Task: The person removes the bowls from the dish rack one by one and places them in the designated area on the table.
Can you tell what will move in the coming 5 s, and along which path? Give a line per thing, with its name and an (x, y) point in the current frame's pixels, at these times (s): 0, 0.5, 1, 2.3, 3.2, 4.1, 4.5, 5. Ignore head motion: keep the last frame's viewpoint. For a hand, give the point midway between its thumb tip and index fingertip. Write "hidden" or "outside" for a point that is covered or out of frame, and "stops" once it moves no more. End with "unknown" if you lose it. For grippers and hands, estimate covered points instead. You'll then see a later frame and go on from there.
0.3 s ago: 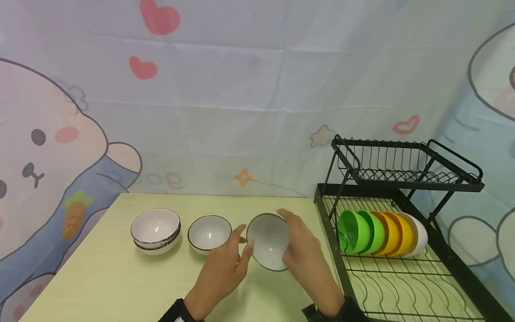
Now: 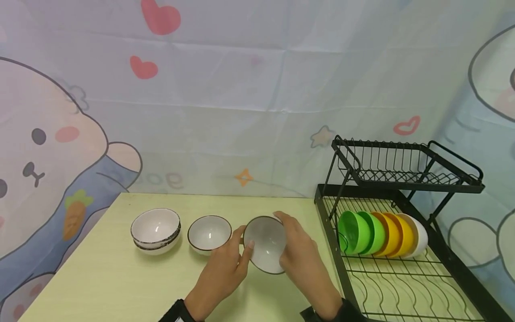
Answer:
white bowl with dark rim: (265, 244) (262, 247) (257, 248) (235, 230) (217, 225) (212, 229) stops
left hand: (258, 230) (256, 230) (252, 230) (223, 218) (208, 214) (207, 230) (203, 224) (206, 221)
right hand: (288, 226) (285, 229) (279, 230) (273, 226) stops

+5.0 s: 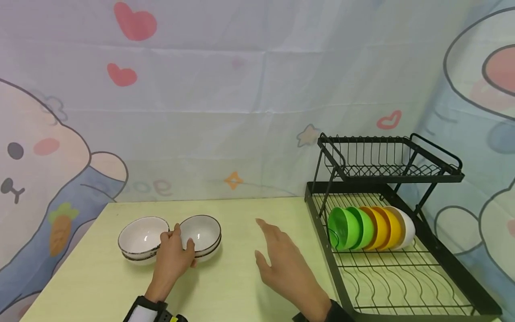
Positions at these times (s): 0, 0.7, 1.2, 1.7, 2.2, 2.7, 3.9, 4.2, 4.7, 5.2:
green plastic bowl: (342, 229) (342, 229) (342, 229) (342, 229) (342, 229) (342, 229) (335, 224) (334, 225) (331, 225) (333, 220)
left hand: (196, 227) (207, 221) (217, 221) (226, 225) (231, 227) (233, 228) (236, 231) (238, 232) stops
right hand: (264, 230) (268, 227) (288, 223) (321, 217) (343, 216) (349, 217) (340, 215) stops

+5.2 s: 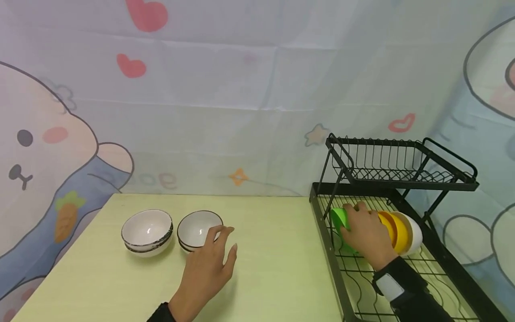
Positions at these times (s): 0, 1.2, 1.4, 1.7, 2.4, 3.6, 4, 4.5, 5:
green plastic bowl: (340, 225) (334, 226) (326, 227) (312, 234) (292, 237) (265, 237) (262, 236) (258, 236) (256, 238)
left hand: (244, 232) (246, 233) (246, 232) (248, 233) (253, 236) (261, 241) (258, 242) stops
right hand: (343, 213) (340, 209) (334, 210) (322, 213) (306, 215) (283, 220) (281, 220) (281, 222) (274, 228)

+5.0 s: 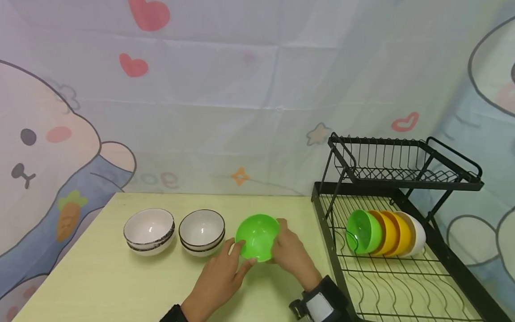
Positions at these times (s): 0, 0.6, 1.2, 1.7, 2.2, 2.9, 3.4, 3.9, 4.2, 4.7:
right hand: (275, 228) (271, 229) (281, 224) (287, 234) (284, 246) (284, 253) (298, 241) (334, 224) (350, 221) (359, 220)

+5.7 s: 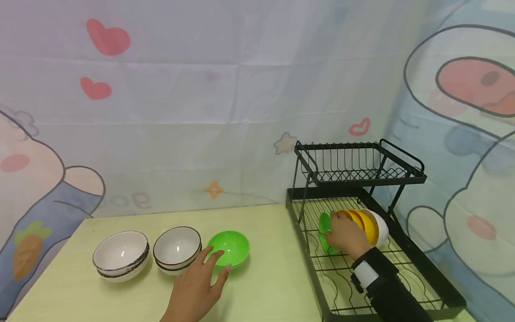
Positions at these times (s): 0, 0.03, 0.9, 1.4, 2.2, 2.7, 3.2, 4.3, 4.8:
green plastic bowl: (326, 232) (326, 232) (325, 231) (320, 229) (317, 228) (319, 227) (319, 224) (300, 220) (279, 222)
right hand: (330, 218) (330, 217) (331, 216) (330, 215) (330, 215) (333, 214) (334, 211) (320, 207) (302, 207)

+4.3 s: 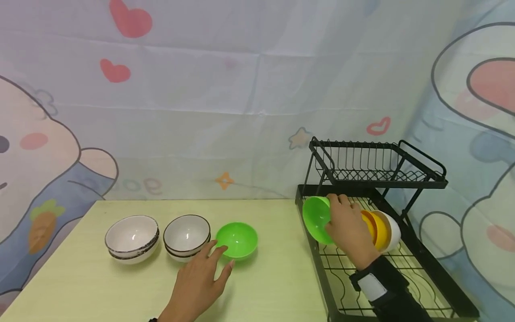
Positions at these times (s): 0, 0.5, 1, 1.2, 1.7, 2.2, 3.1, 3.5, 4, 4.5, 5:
green plastic bowl: (318, 219) (297, 220) (285, 221) (278, 221) (265, 226) (252, 229) (240, 232) (237, 233) (236, 236) stops
right hand: (332, 206) (314, 205) (303, 205) (298, 207) (286, 211) (275, 216) (265, 222) (262, 225) (261, 227) (260, 226) (263, 220)

